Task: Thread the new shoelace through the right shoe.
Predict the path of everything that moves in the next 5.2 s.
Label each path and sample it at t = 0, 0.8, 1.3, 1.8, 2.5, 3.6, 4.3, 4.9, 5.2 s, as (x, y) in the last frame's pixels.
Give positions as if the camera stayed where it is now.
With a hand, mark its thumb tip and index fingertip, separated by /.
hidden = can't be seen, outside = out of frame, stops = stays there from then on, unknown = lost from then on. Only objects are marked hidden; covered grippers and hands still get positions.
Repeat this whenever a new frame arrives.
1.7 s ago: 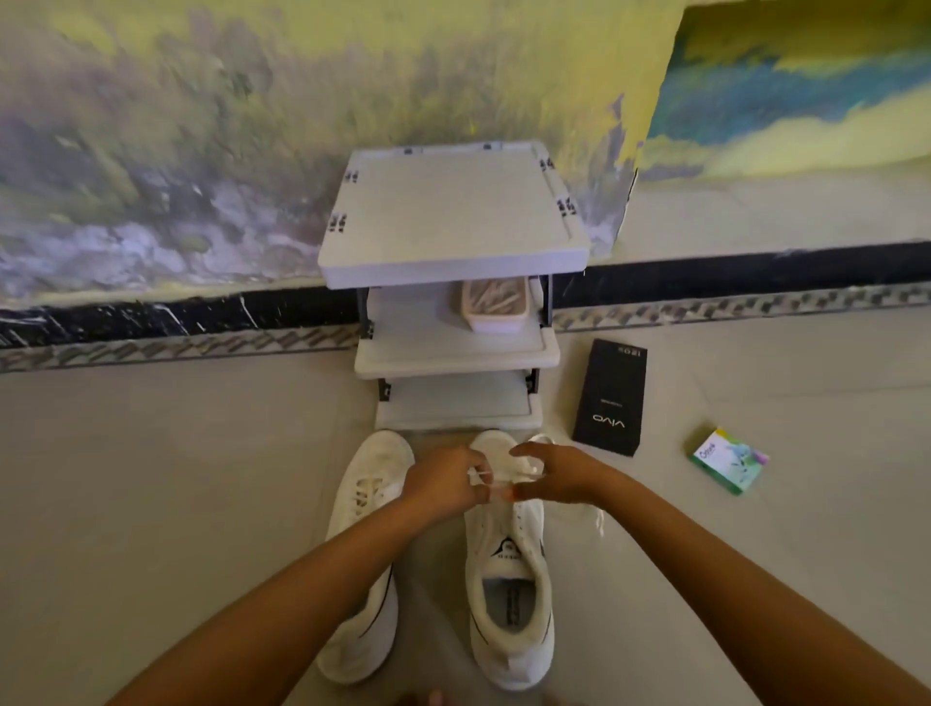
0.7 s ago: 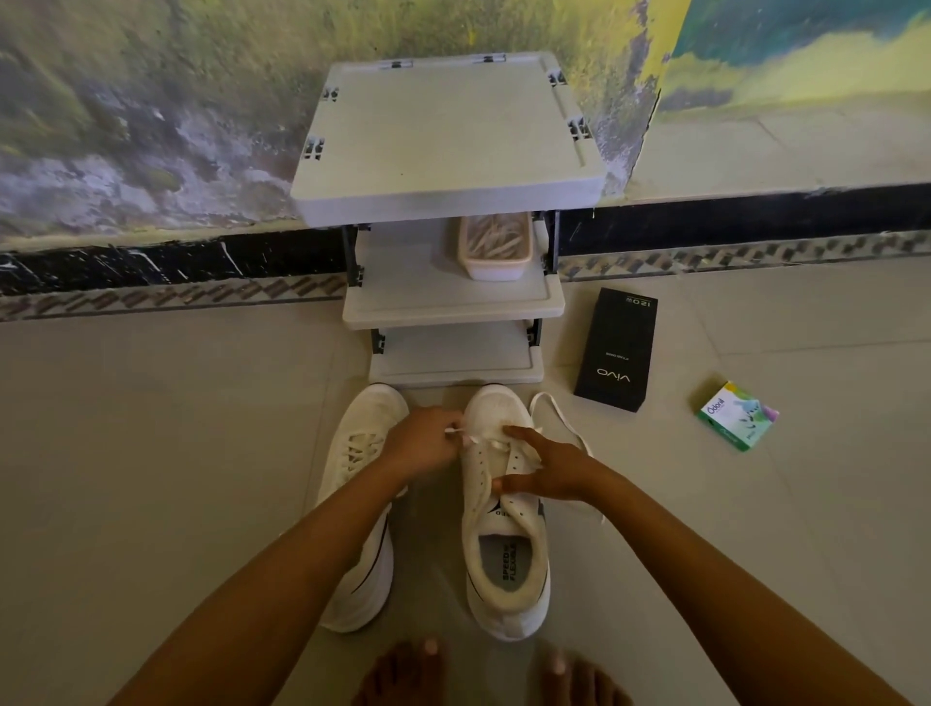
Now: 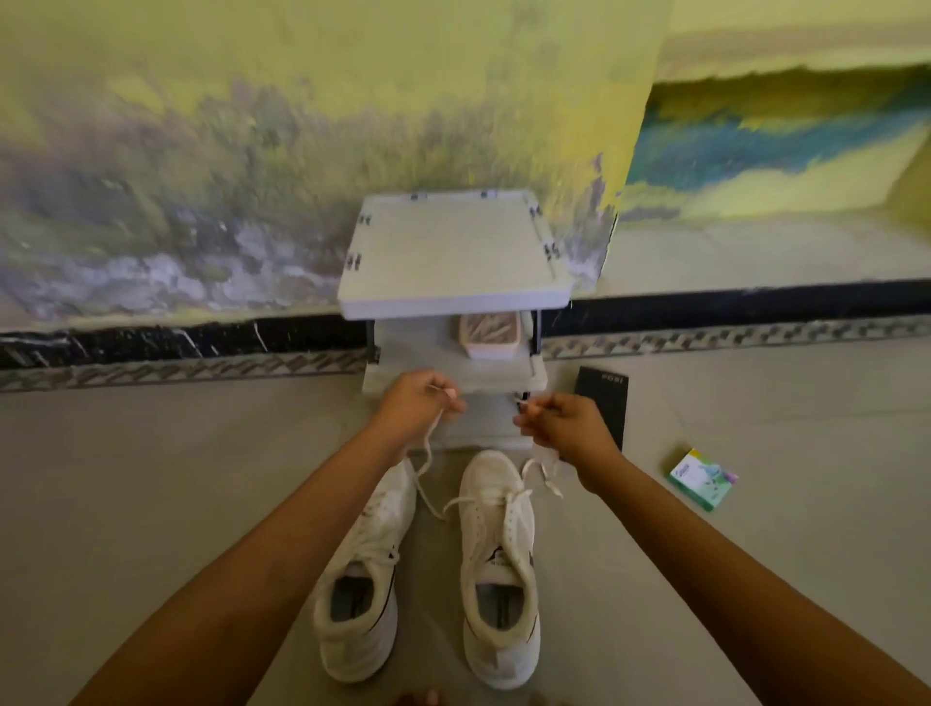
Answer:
white shoelace: (473, 499) (473, 184) (492, 166) (485, 245) (457, 500) (457, 523) (442, 595) (508, 505) (497, 506)
left hand: (449, 393)/(455, 396) outside outside outside (451, 393)/(456, 397) (484, 461)/(488, 459) (502, 500)/(505, 496) (506, 507)/(507, 489) (496, 521)/(499, 489)
right hand: (529, 407)/(521, 411) outside outside outside (479, 442)/(461, 444) (502, 520)/(518, 488) (501, 522)/(520, 493) (523, 506)/(520, 507) (522, 501)/(529, 495)

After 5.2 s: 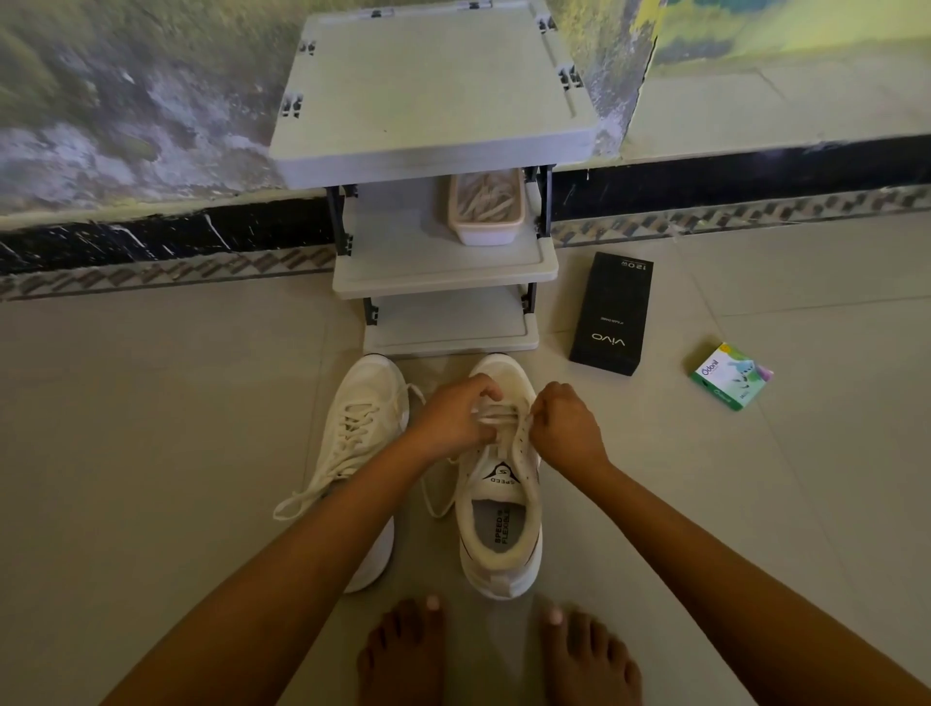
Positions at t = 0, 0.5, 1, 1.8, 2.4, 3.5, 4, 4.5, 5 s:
white shoelace: (499, 413) (498, 418) (506, 416) (498, 420) (494, 419) (494, 360) (547, 448) (545, 433) (498, 413)
left hand: (498, 431)/(501, 396) (504, 437)/(491, 396) (504, 440)/(490, 402) (494, 426)/(482, 402) (473, 431)/(463, 442) (464, 361)/(467, 369) (486, 390)/(491, 389) (452, 385)/(458, 386) (485, 391)/(483, 380)
right hand: (527, 407)/(536, 400) (520, 415)/(531, 421) (537, 351)/(542, 354) (525, 430)/(536, 437) (507, 432)/(513, 378) (511, 333)/(506, 359) (491, 397)/(489, 383) (607, 337)/(593, 349) (494, 401)/(488, 397)

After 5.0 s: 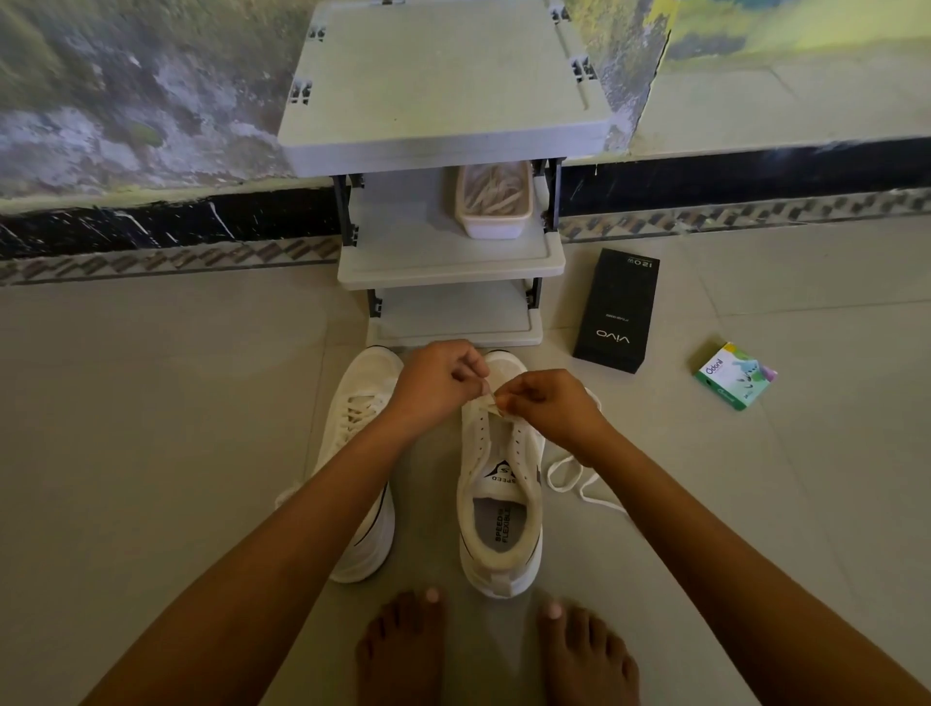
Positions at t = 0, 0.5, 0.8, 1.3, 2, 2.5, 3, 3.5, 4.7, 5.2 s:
white shoelace: (502, 408) (493, 412) (485, 412) (483, 413) (496, 411) (494, 413) (464, 418) (463, 404) (511, 424) (515, 426)
left hand: (488, 385)/(487, 374) (485, 421)/(485, 415) (464, 422)/(477, 418) (468, 417)/(482, 418) (465, 396)/(472, 402) (480, 406)/(465, 417) (406, 372)/(399, 356) (400, 332)/(408, 343) (505, 420)/(505, 414) (503, 414)/(504, 409)
right hand: (498, 395)/(492, 391) (501, 415)/(501, 413) (496, 410)/(495, 415) (492, 409)/(491, 415) (490, 427)/(509, 383) (481, 439)/(501, 381) (480, 438)/(501, 378) (481, 444)/(503, 379) (526, 427)/(515, 428) (519, 424)/(510, 426)

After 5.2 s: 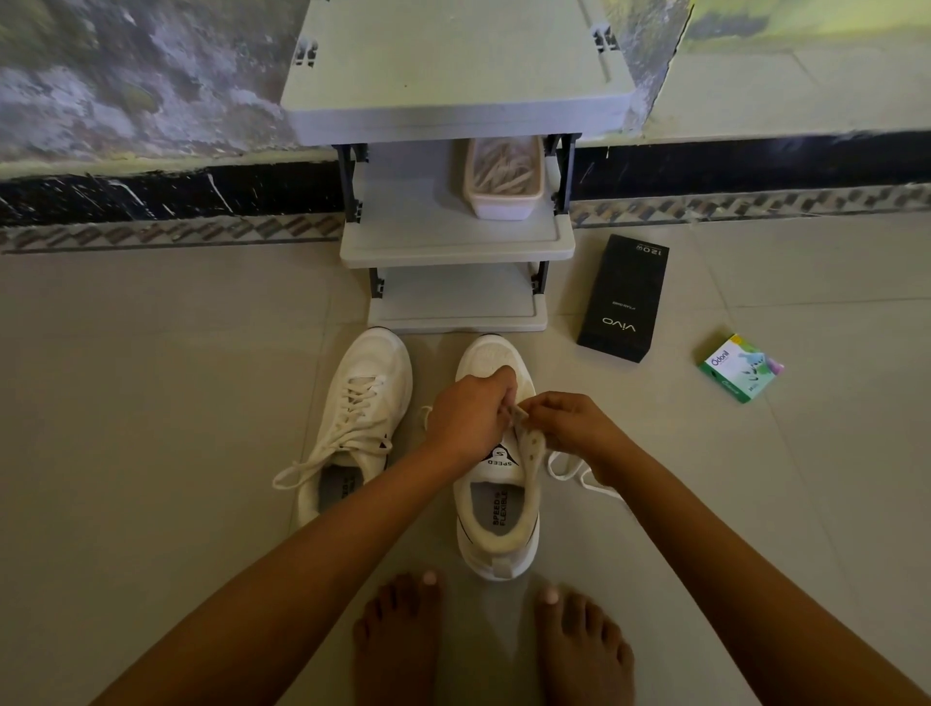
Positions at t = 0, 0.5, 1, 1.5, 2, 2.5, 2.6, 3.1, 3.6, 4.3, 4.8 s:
white shoelace: (518, 412) (499, 400) (494, 406) (501, 405) (542, 429) (534, 427) (538, 429) (543, 454) (528, 418) (519, 395) (502, 417)
left hand: (507, 400)/(508, 395) (501, 420)/(502, 381) (497, 435)/(483, 382) (500, 437)/(483, 382) (499, 442)/(483, 387) (498, 446)/(485, 389) (498, 445)/(484, 389) (497, 444)/(484, 388) (489, 411)/(489, 382) (422, 386)/(432, 405) (429, 391)/(445, 390)
right hand: (522, 411)/(513, 412) (527, 398)/(525, 401) (515, 413)/(524, 418) (511, 388)/(522, 387) (537, 336)/(542, 354) (531, 411)/(534, 440) (550, 415)/(565, 452) (533, 427)/(531, 408) (521, 332)/(495, 334) (570, 341)/(562, 344) (552, 400)/(564, 374)

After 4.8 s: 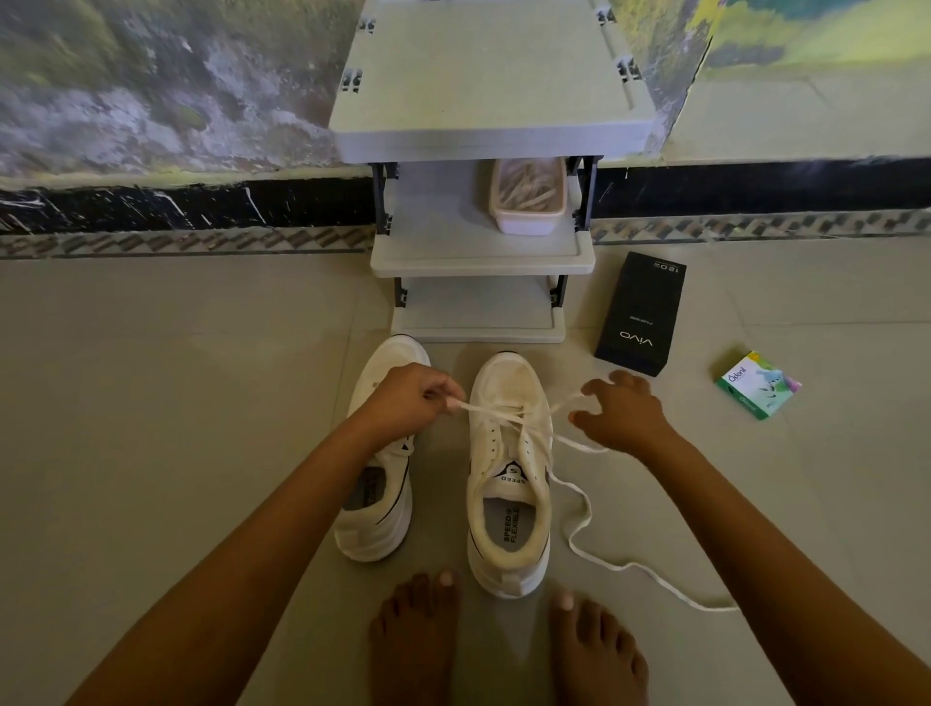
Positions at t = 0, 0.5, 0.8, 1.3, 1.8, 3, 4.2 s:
white shoelace: (521, 424) (490, 410) (545, 451) (500, 421) (493, 420) (509, 419) (497, 393)
left hand: (452, 395)/(467, 395) (487, 406)/(497, 399) (517, 443)/(499, 402) (477, 434)/(491, 422) (483, 434)/(495, 427) (490, 415)/(486, 428) (445, 351)/(456, 368)
right hand: (570, 409)/(582, 384) (490, 410)/(485, 408) (521, 408)/(517, 410) (507, 423)/(509, 429) (498, 418)/(506, 422) (500, 438)/(517, 388) (495, 437)/(530, 390)

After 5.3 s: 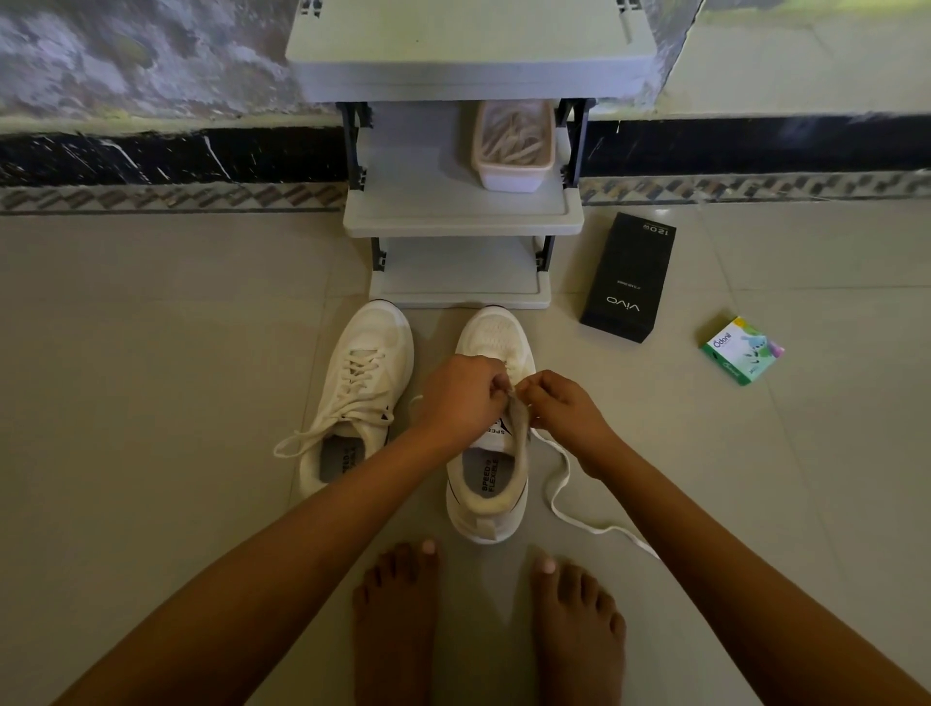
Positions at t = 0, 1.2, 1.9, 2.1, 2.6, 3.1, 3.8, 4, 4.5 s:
white shoelace: (553, 451) (512, 384) (520, 377) (541, 372) (518, 389) (551, 387) (523, 362) (515, 371) (500, 384)
left hand: (504, 382)/(510, 382) (495, 416)/(478, 357) (501, 422)/(481, 361) (502, 422)/(480, 364) (502, 423)/(481, 362) (500, 421)/(483, 364) (469, 349)/(477, 373) (455, 352)/(465, 355) (486, 358)/(491, 355)
right hand: (524, 383)/(514, 396) (516, 369)/(511, 381) (536, 330)/(519, 345) (563, 317)/(545, 336) (518, 388)/(522, 377) (564, 275)/(533, 271) (587, 303)/(571, 315) (587, 338)/(592, 352) (488, 364)/(485, 361)

